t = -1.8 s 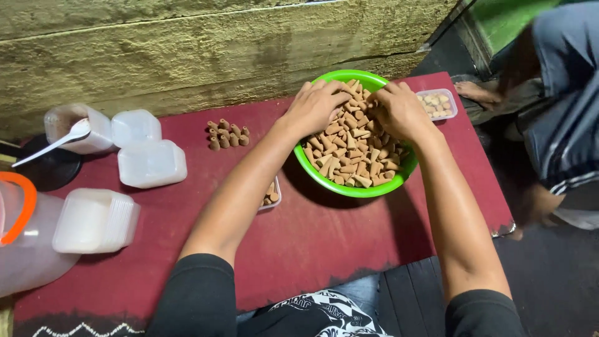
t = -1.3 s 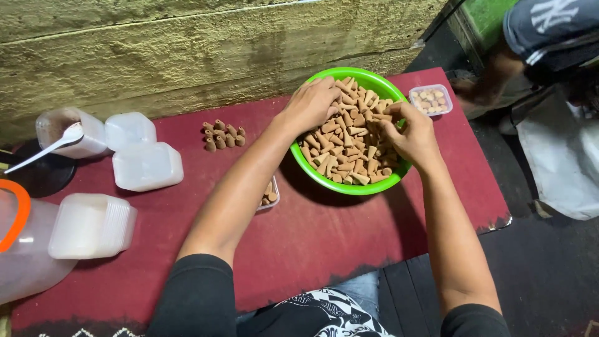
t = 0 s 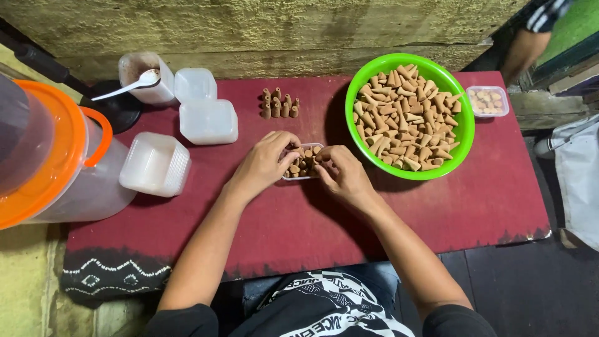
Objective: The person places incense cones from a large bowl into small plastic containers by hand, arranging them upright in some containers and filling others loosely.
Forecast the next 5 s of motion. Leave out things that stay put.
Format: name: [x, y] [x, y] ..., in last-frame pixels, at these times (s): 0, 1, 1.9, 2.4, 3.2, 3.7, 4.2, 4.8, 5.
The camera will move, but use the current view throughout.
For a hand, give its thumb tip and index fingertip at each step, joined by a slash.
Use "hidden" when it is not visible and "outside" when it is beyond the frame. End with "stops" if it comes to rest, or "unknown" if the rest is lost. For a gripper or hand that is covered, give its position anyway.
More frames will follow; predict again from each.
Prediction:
brown incense cone: hidden hidden hidden hidden hidden hidden [400, 69] [353, 88] [306, 127]
left hand: [299, 156]/[299, 147] [290, 166]/[288, 157] [293, 180]/[288, 174] [287, 177]/[284, 176] [304, 187]/[302, 185] [337, 157]/[332, 160] [389, 70]/[409, 65] [355, 93]/[357, 84] [308, 133]/[313, 119]
right hand: [314, 167]/[317, 159] [311, 175]/[312, 174] [304, 181]/[296, 172] [305, 181]/[296, 171] [361, 136]/[360, 123] [392, 122]/[397, 114] [447, 123]/[442, 115] [446, 119]/[448, 106] [450, 117]/[457, 105]

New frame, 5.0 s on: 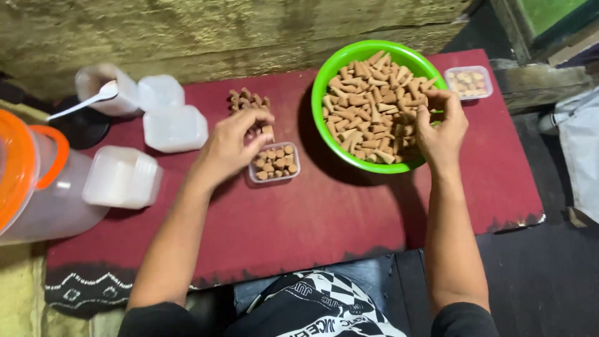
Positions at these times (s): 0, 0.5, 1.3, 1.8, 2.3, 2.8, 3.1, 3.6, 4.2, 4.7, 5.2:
brown incense cone: [267, 130] [256, 164] [265, 175] hidden hidden hidden hidden hidden hidden hidden hidden
brown incense cone: [423, 101] [283, 174] [279, 173] hidden hidden hidden hidden hidden hidden hidden hidden
left hand: [269, 136]/[273, 121] [253, 169]/[251, 162] [268, 180]/[266, 176] [265, 176]/[265, 172] [248, 172]/[249, 168] [250, 176]/[250, 173] [251, 176]/[252, 173] [250, 176]/[254, 169] [268, 189]/[274, 173] stops
right hand: [423, 106]/[428, 92] [286, 178]/[285, 171] [281, 178]/[278, 175] [283, 172]/[276, 166] [279, 174]/[281, 171] [276, 178]/[280, 172] [279, 176]/[281, 171] [285, 173]/[286, 164] [278, 174]/[277, 172] [284, 182]/[286, 174] [282, 176]/[280, 174]

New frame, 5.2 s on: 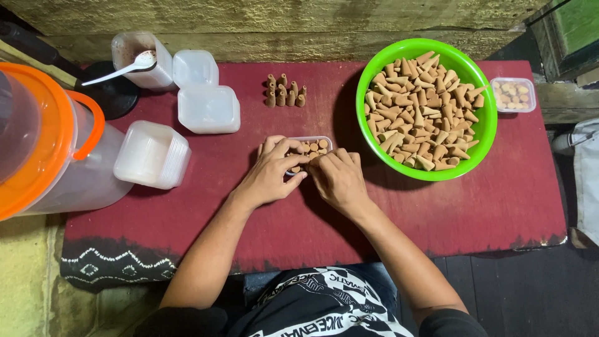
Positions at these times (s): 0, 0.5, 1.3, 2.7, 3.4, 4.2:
tan incense cone: hidden hidden hidden [386, 134] [318, 168] [314, 168]
left hand: [302, 177]/[308, 164] [303, 177]/[305, 165] [286, 154]/[291, 154] [373, 131]/[372, 121] [306, 173]/[304, 161] [305, 168]/[302, 164]
right hand: [314, 170]/[314, 167] [311, 174]/[310, 171] [368, 162]/[363, 162] [390, 138]/[396, 117] [318, 172]/[319, 165] [317, 170]/[316, 170]

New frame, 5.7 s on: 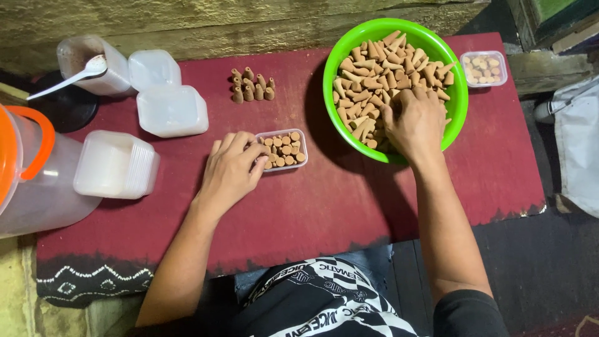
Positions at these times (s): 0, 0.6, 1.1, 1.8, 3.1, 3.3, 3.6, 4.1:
tan incense cone: hidden [299, 147] [271, 150] [276, 143] hidden hidden hidden hidden
left hand: [264, 160]/[263, 156] [270, 157]/[269, 153] [253, 165]/[260, 160] [253, 162]/[265, 154] [249, 135]/[243, 152] [267, 110]/[283, 105] [335, 80]/[339, 72] [336, 68]/[332, 68]
right hand: [385, 108]/[398, 105] [307, 151]/[301, 136] [276, 155]/[271, 149] [285, 151]/[278, 144] [345, 154]/[340, 147] [404, 132]/[402, 125] [415, 124]/[415, 117] [419, 123]/[417, 116]

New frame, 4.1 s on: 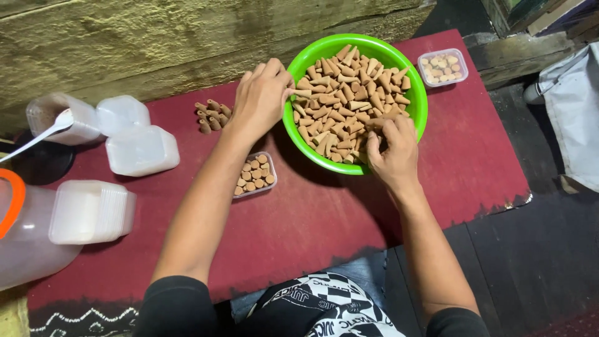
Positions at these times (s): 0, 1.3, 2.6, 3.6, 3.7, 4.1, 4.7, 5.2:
tan incense cone: [302, 93] [227, 193] hidden hidden hidden hidden hidden hidden
brown incense cone: [372, 129] [225, 174] hidden hidden hidden hidden hidden hidden
left hand: [290, 90]/[286, 91] [233, 198]/[226, 187] [233, 198]/[227, 188] [240, 200]/[236, 182] [240, 200]/[236, 182] [242, 200]/[239, 181] [253, 195]/[254, 175] [227, 174]/[239, 159]
right hand: [374, 133]/[371, 126] [226, 177]/[226, 169] [251, 178]/[238, 178] [272, 186]/[265, 165] [268, 188]/[259, 170] [269, 186]/[266, 172] [270, 187]/[267, 172] [300, 179]/[291, 168]

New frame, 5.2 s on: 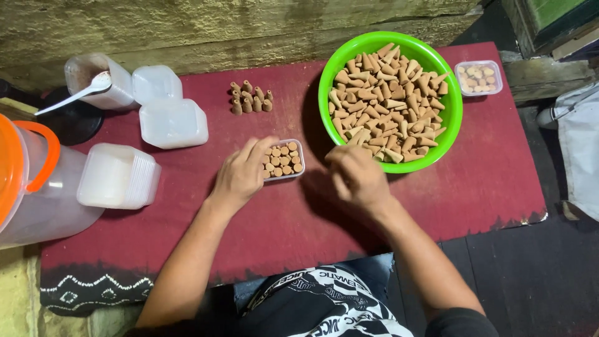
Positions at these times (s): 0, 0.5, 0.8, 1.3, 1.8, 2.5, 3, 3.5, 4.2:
pale incense cone: hidden hidden hidden [309, 148] [289, 160] [287, 161] hidden hidden hidden
left hand: [260, 156]/[276, 142] [279, 184]/[283, 159] [283, 181]/[285, 161] [284, 180]/[285, 168] [282, 179]/[282, 171] [281, 179]/[282, 164] stops
right hand: [332, 170]/[326, 158] [344, 93]/[337, 87] [351, 89]/[336, 84] [306, 156]/[306, 139] [288, 166]/[291, 159] [288, 166]/[294, 165] [288, 165]/[293, 166] [291, 170]/[293, 163] [288, 167]/[296, 162]

